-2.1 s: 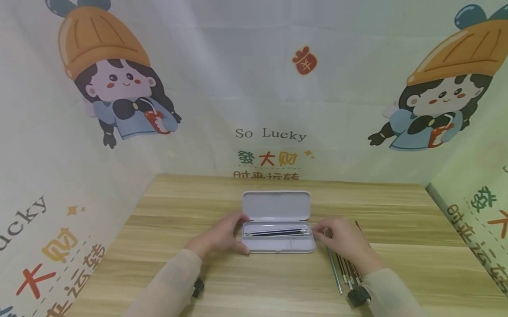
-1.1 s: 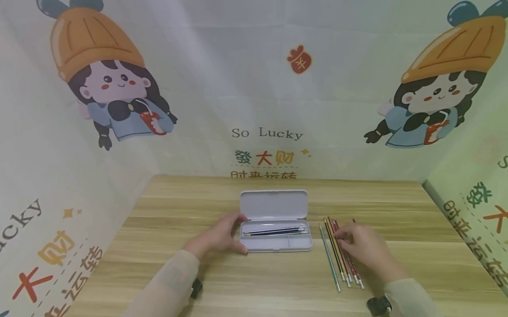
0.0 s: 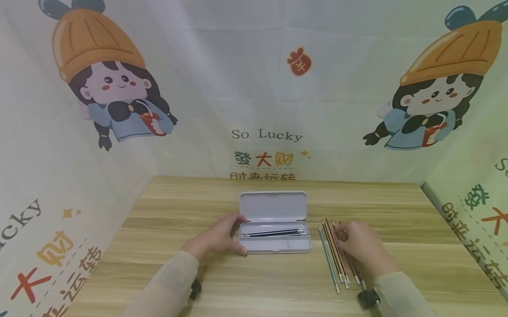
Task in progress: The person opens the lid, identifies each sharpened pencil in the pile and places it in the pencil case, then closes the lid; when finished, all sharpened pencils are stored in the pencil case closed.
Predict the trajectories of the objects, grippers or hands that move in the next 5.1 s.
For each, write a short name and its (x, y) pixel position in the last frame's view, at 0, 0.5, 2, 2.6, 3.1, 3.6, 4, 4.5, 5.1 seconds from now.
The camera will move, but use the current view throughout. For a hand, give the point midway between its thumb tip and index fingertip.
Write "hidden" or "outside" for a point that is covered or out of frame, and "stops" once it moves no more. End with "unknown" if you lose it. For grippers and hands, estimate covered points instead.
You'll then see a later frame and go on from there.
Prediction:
red striped pencil: (344, 252) (344, 250) (328, 241) (313, 235) (296, 231) (285, 230) (277, 230) stops
right hand: (325, 232) (325, 231) (308, 232) (292, 230) (278, 227) (272, 226) (265, 225) (259, 227) (269, 226)

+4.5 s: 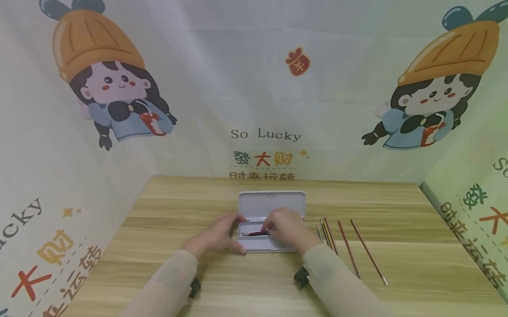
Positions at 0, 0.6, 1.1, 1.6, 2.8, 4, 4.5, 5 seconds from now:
dark blue striped pencil: (331, 255) (331, 255) (331, 255) (331, 255) (331, 250) (325, 234) (312, 233) (290, 227)
right hand: (258, 226) (268, 225) (296, 225) (310, 231) (313, 234) (312, 228) (295, 227) (277, 223)

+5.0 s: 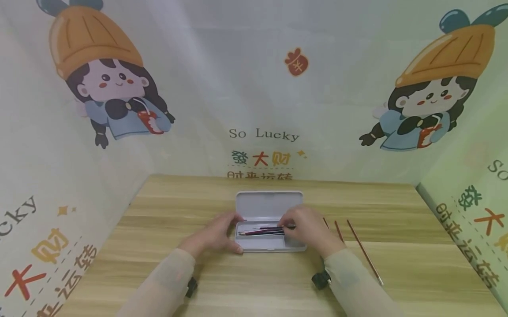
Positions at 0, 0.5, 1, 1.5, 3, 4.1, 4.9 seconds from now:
dark blue striped pencil: (287, 227) (276, 228) (271, 227) stops
teal striped pencil: (324, 261) (324, 261) (324, 261) (324, 261) (324, 261) (327, 256) (327, 247)
right hand: (274, 223) (264, 223) (261, 222) (273, 223) (308, 238) (309, 239) (304, 233)

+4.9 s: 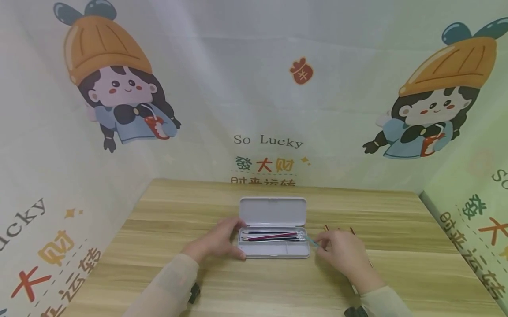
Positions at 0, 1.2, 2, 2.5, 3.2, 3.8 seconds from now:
teal striped pencil: (330, 254) (289, 238) (274, 233) stops
right hand: (307, 239) (275, 232) (259, 227) (267, 224) (292, 201) (294, 209)

